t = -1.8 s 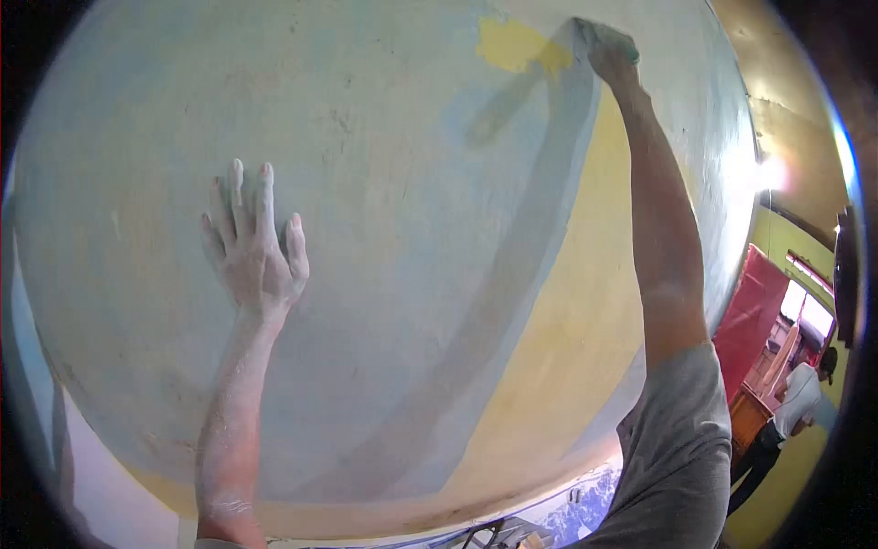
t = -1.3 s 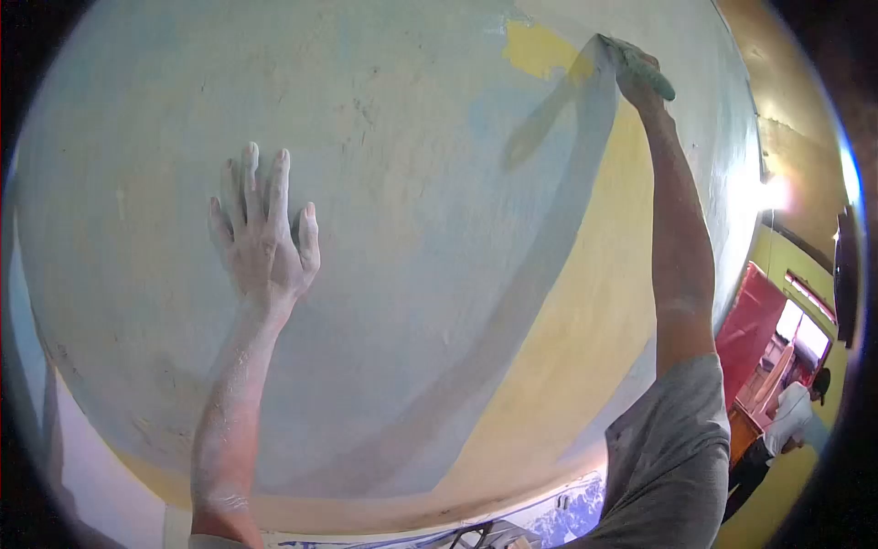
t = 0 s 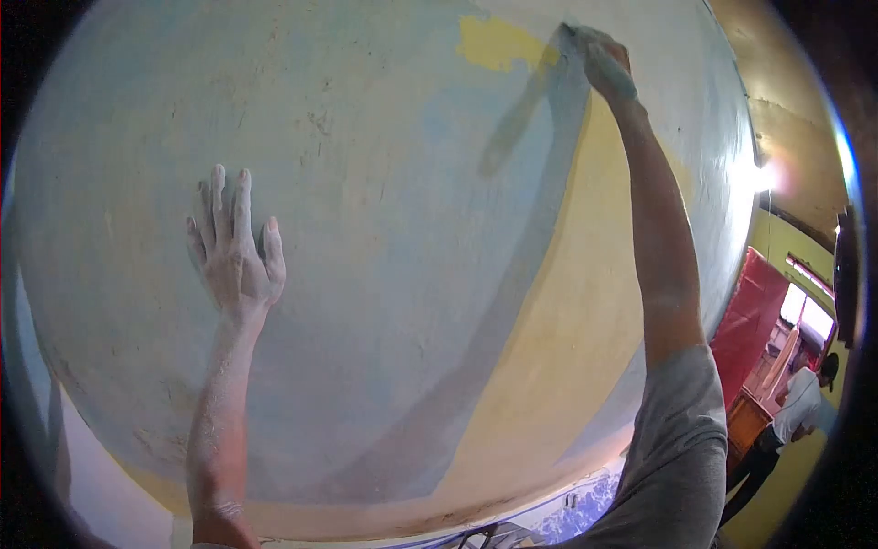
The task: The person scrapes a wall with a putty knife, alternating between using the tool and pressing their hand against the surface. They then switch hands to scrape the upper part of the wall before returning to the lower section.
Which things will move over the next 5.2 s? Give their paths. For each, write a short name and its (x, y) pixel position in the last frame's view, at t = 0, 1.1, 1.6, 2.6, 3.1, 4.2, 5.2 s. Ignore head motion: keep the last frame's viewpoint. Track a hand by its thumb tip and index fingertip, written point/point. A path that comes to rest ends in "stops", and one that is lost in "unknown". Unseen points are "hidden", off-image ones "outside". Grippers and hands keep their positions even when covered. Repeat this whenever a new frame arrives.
putty knife with pale green handle: (598, 58) (575, 140) (574, 103) (583, 75) (590, 84) (579, 71) (580, 20)
right hand: (580, 43)/(568, 30) (565, 110)/(553, 94) (560, 76)/(550, 65) (564, 55)/(552, 46) (565, 70)/(553, 55) (565, 42)/(553, 30) (568, 15)/(558, 4)

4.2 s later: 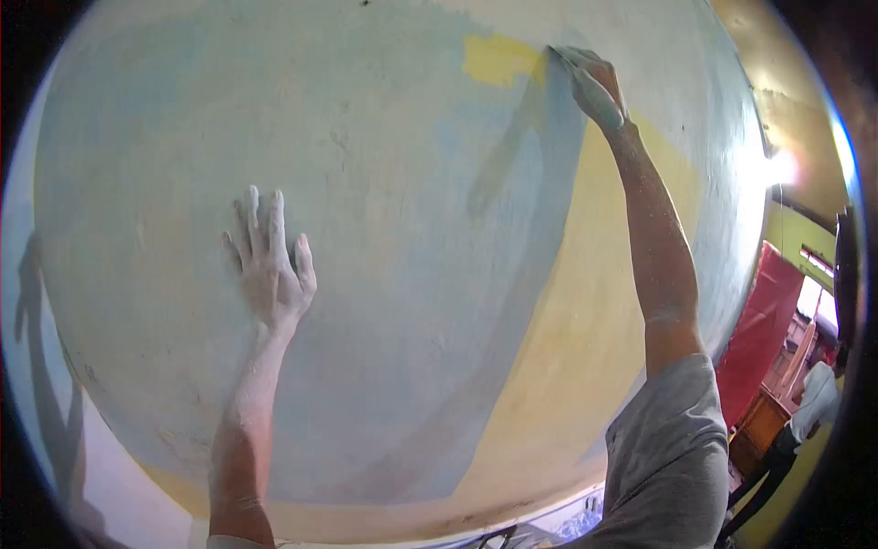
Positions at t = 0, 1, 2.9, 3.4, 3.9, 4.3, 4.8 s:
putty knife with pale green handle: (582, 81) (580, 30) hidden (427, 106) (426, 113) (436, 82) (428, 80)
right hand: (567, 54)/(555, 44) (569, 26)/(559, 16) unknown

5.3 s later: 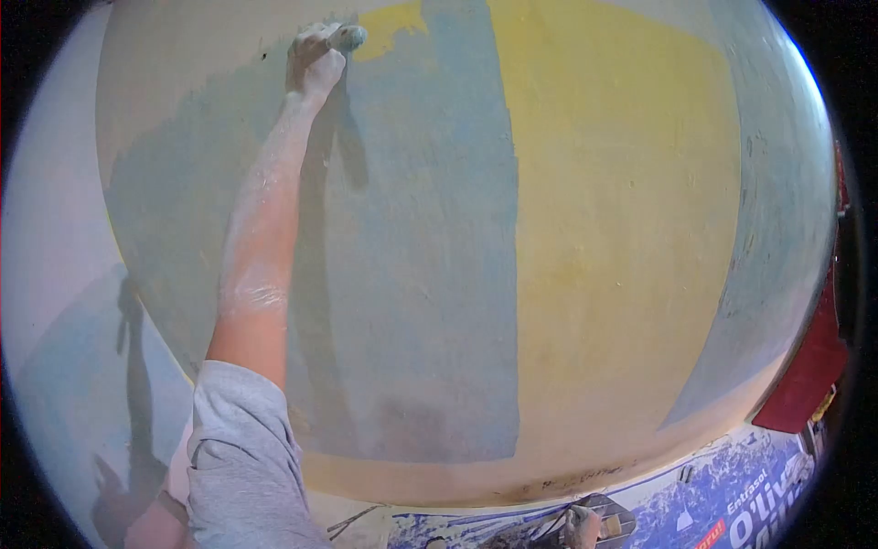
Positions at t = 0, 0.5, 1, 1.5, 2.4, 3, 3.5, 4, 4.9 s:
putty knife with pale green handle: (344, 37) (356, 64) (336, 20) (368, 58) (367, 75) (367, 65) (364, 83) (357, 48) (373, 7)
left hand: (334, 37)/(340, 33) (345, 48)/(350, 42) (328, 36)/(332, 32) (356, 49)/(358, 41) (355, 63)/(363, 47) (358, 51)/(360, 46) (354, 62)/(357, 58) (353, 50)/(357, 42) (356, 18)/(369, 10)
right hand: (573, 509)/(576, 505) (580, 511)/(583, 507) (589, 519)/(589, 518) (585, 502)/(588, 499) (589, 517)/(591, 516) (595, 517)/(596, 514) (587, 507)/(589, 507) (595, 512)/(596, 511) (581, 496)/(582, 498)

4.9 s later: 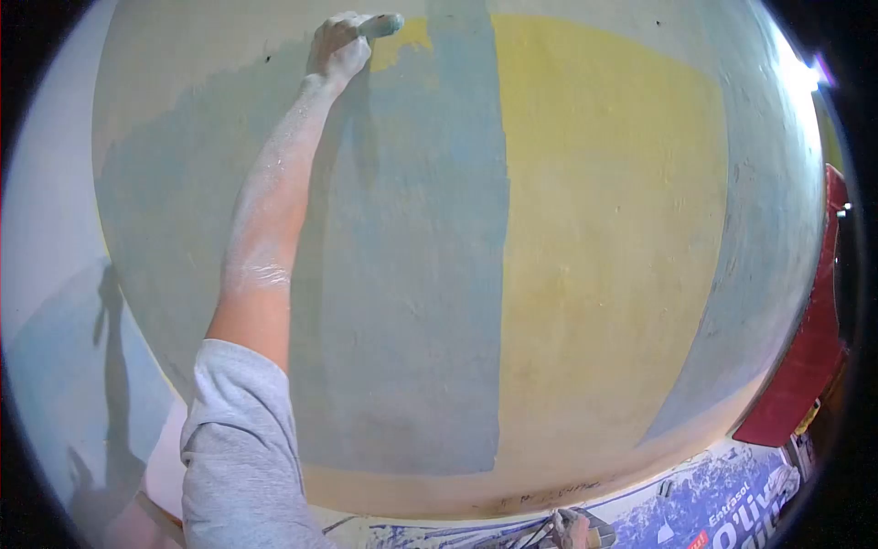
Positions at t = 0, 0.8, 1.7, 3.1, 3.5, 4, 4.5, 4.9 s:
putty knife with pale green handle: (373, 26) (357, 86) (382, 100) (395, 25) (376, 22) (380, 42) (376, 65) (378, 75)
left hand: (356, 36)/(369, 28) (355, 62)/(355, 57) (366, 83)/(375, 71) (376, 34)/(386, 30) (354, 29)/(366, 21) (364, 47)/(374, 38) (360, 66)/(366, 52) (366, 64)/(378, 52)
right hand: (558, 512)/(559, 514) (574, 522)/(575, 520) (568, 518)/(571, 515) (577, 517)/(576, 518) (574, 531)/(573, 530) (578, 526)/(579, 521) stops

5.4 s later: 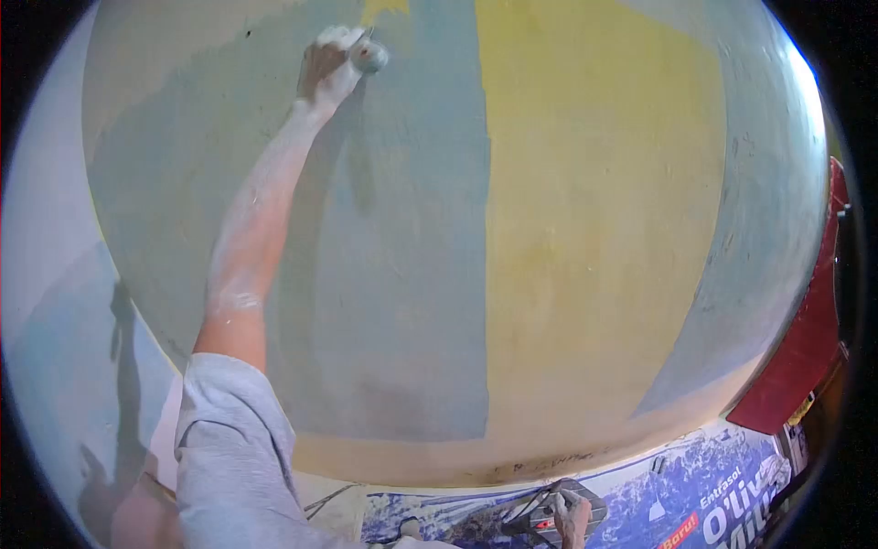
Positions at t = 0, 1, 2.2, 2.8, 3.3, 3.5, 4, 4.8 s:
putty knife with pale green handle: (365, 52) (369, 77) (369, 26) (372, 9) (386, 0) (377, 24) (391, 6) (393, 28)
left hand: (358, 42)/(364, 31) (361, 52)/(373, 37) (354, 18)/(364, 10) (359, 10)/(369, 2) (361, 7)/outside (359, 18)/(370, 11) (370, 15)/(374, 8) (380, 27)/(386, 23)
right hand: (559, 494)/(562, 490) (566, 494)/(565, 494) (556, 476)/(560, 472) (555, 479)/(557, 477) (557, 484)/(561, 480) stops

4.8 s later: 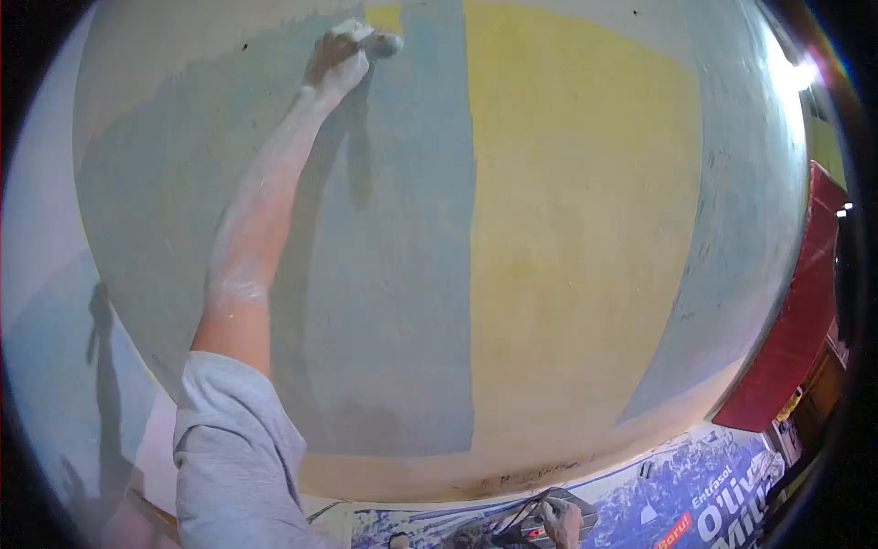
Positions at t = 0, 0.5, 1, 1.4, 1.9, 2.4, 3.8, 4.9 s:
putty knife with pale green handle: (377, 44) (388, 42) (392, 24) (369, 47) (364, 22) (356, 35) (390, 11) outside
left hand: (364, 42)/(370, 38) (375, 30)/(375, 25) (368, 33)/(376, 28) (349, 31)/(360, 25) (351, 29)/(359, 23) (345, 26)/(357, 20) (362, 19)/(371, 13) (355, 4)/(365, 3)
right hand: (545, 503)/(547, 500) (544, 463)/(564, 440) (508, 181)/(522, 139) unknown

